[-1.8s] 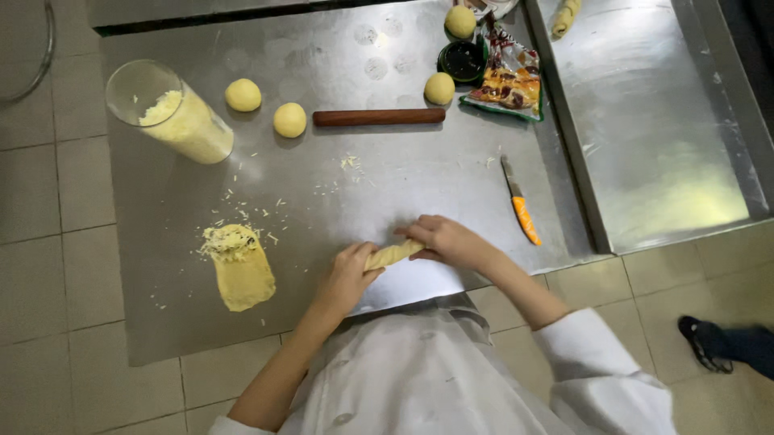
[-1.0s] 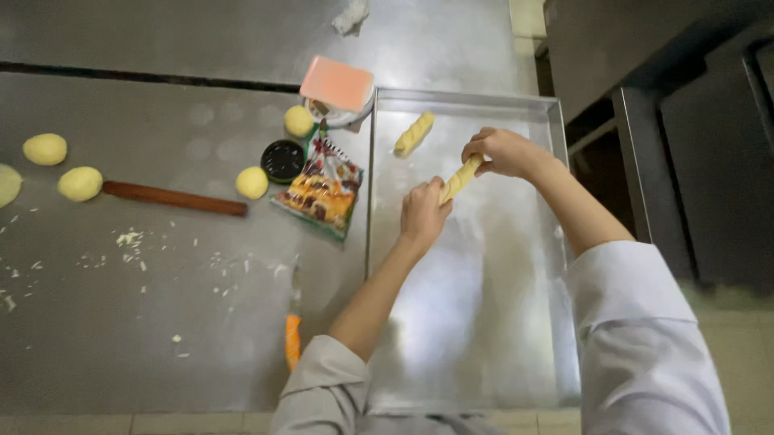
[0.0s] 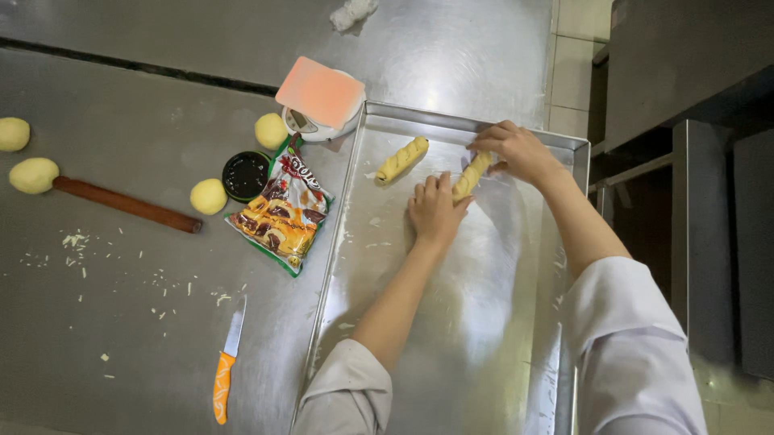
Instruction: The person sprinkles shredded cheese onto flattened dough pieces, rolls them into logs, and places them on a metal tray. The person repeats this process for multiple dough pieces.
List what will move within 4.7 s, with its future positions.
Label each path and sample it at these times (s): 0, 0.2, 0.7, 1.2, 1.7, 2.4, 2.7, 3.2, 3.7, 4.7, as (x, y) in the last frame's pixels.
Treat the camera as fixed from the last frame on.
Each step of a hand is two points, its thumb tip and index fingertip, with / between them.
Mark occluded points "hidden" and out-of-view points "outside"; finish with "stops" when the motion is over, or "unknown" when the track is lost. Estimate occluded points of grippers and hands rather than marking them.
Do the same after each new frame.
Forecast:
scored yellow dough log: (470, 175) (470, 175) (454, 177) (454, 177) hidden hidden hidden hidden hidden hidden
left hand: (470, 202)/(447, 174) (466, 203)/(452, 192) (421, 242)/(414, 214) outside outside outside outside outside outside outside
right hand: (491, 174)/(475, 148) (490, 168)/(480, 156) (513, 142)/(502, 117) (165, 240)/(145, 215) outside (9, 263)/(12, 253) (13, 265)/(17, 255) outside outside outside

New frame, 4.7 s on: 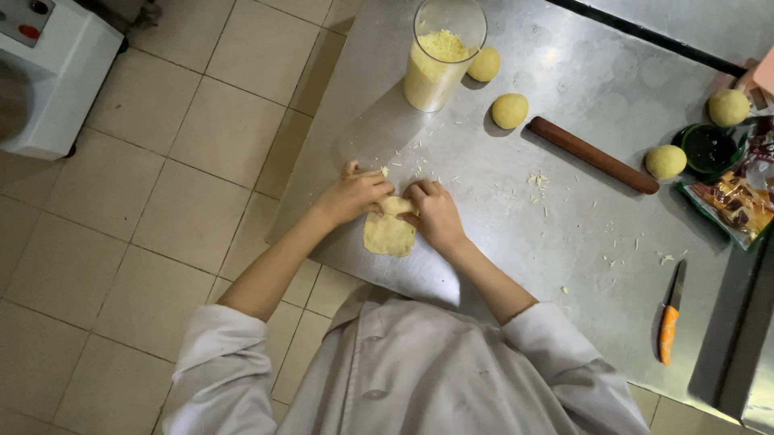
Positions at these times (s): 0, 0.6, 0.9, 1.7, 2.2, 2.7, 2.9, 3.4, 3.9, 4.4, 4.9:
left hand: (382, 213)/(391, 191) (383, 211)/(396, 190) (383, 209)/(389, 201) (382, 218)/(388, 201) (376, 209)/(387, 206) (387, 219)/(390, 196) (389, 227)/(389, 207) (386, 221)/(394, 204) (377, 224)/(384, 206) (368, 233)/(377, 210) (382, 282)/(373, 246)
right hand: (402, 218)/(404, 197) (406, 218)/(404, 197) (406, 211)/(406, 204) (402, 224)/(398, 202) (410, 215)/(410, 215) (405, 217)/(406, 206) (398, 223)/(397, 208) (404, 226)/(404, 211) (402, 229)/(401, 214) (415, 242)/(410, 225) (403, 280)/(402, 248)

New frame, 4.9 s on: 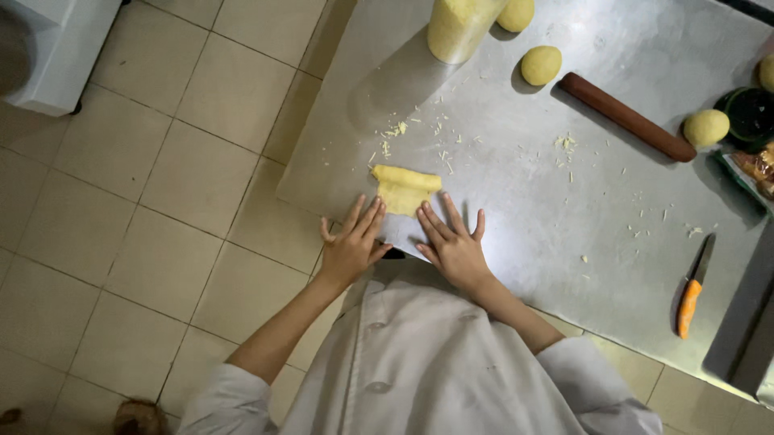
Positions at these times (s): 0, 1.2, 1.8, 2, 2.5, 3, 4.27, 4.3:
orange-handled knife: (694, 284) (694, 284) (694, 284) (694, 284) (688, 285) (696, 298) (402, 230) (402, 230)
left hand: (395, 246)/(387, 207) (410, 248)/(382, 202) (402, 233)/(377, 191) (398, 234)/(377, 191) (401, 249)/(384, 206) (407, 260)/(390, 219) (398, 255)/(373, 210) (399, 254)/(373, 210)
right hand: (416, 245)/(417, 212) (417, 244)/(423, 209) (428, 240)/(437, 206) (470, 244)/(483, 210) (672, 307)/(691, 309) (757, 325)/(732, 335) (405, 243)/(398, 223) (405, 243)/(398, 223)

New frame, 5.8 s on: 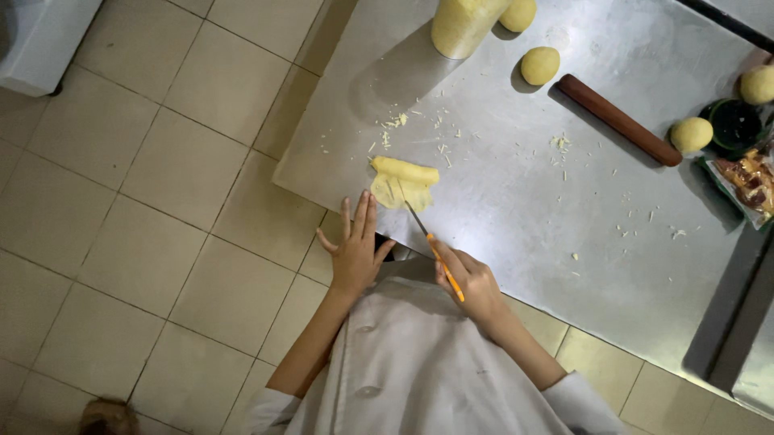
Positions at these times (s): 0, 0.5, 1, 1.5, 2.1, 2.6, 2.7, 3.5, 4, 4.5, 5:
yellow dough piece with cheese filling: (403, 182) (404, 183) (403, 184) (404, 187) (401, 187) (399, 193) (399, 194) (402, 200) (408, 202) (402, 210) (402, 215)
orange-handled knife: (433, 244) (438, 226) (455, 251) (635, 240) (639, 244) stops
left hand: (396, 240)/(372, 200) (395, 238)/(372, 200) (391, 236)/(372, 199) (382, 172)/(393, 151) (387, 179)/(397, 165) (383, 196)/(387, 176) (384, 193)/(391, 177) (389, 203)/(393, 187) (396, 201)/(395, 184) (393, 221)/(400, 198) (385, 226)/(399, 201)
right hand: (434, 263)/(428, 243) (439, 243)/(432, 224) (459, 270)/(450, 249) (621, 264)/(629, 239) (427, 182)/(421, 162) (411, 199)/(410, 183) (411, 196)/(410, 175) (408, 210)/(415, 194) (409, 204)/(416, 184) (400, 227)/(408, 202) (401, 232)/(410, 206)

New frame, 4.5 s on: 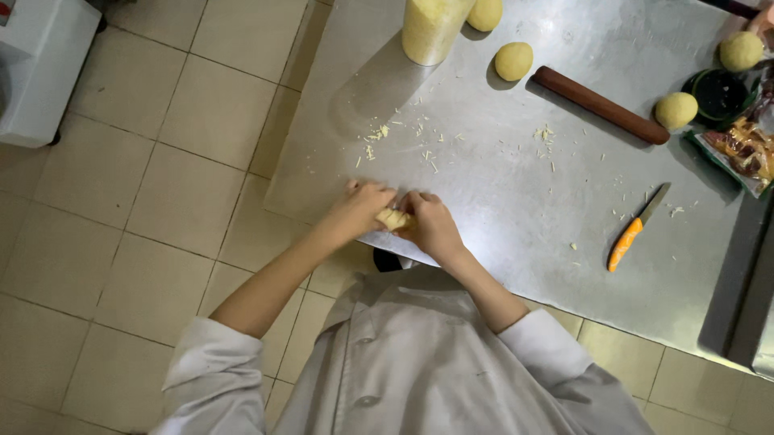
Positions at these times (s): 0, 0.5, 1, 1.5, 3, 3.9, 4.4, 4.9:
yellow dough piece with cheese filling: (394, 220) (395, 225) (395, 226) (390, 228) (406, 207) stops
left hand: (387, 232)/(391, 208) (380, 238)/(391, 211) (377, 236)/(382, 208) (375, 239)/(377, 217) (384, 218)/(388, 197) (394, 219)/(402, 199) (388, 220)/(387, 196) (381, 215)/(386, 191)
right hand: (395, 236)/(400, 211) (397, 241)/(402, 215) (397, 244)/(404, 219) (397, 245)/(404, 223) (417, 219)/(420, 199) (416, 220)/(415, 199) (419, 214)/(426, 197) (417, 213)/(427, 201)

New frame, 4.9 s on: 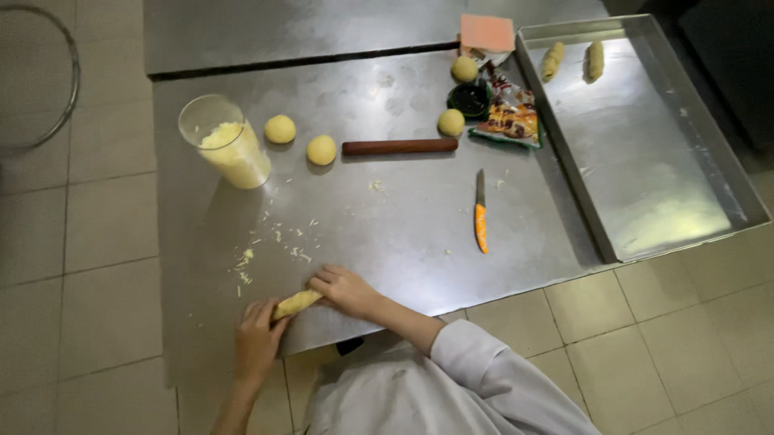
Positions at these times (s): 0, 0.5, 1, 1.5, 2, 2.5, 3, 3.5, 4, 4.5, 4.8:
yellow dough piece with cheese filling: (298, 302) (394, 227) (643, 107) (650, 55) (630, 61) (629, 63) (626, 65) (629, 77) (629, 77) (629, 77) hidden
yellow dough ball: (451, 122) (451, 122) (451, 122) (451, 122) (451, 122) (451, 122) (451, 122) (451, 122) (451, 122) (449, 151) (455, 131)
left hand: (287, 319)/(279, 297) (384, 244)/(377, 223) (642, 120)/(629, 104) (661, 67)/(653, 60) (648, 72)/(641, 64) (656, 67)/(630, 58) (648, 74)/(638, 65) (647, 69)/(633, 62) (527, 156)/(524, 152) (389, 242)/(377, 240) (345, 258)/(340, 253)
right hand: (308, 301)/(313, 285) (418, 228)/(411, 205) (671, 109)/(662, 97) (657, 56)/(650, 42) (632, 60)/(625, 50) (637, 58)/(624, 45) (631, 57)/(626, 47) (643, 54)/(636, 34) (638, 18)/outside (462, 168)/(431, 153) (457, 147)/(446, 132)

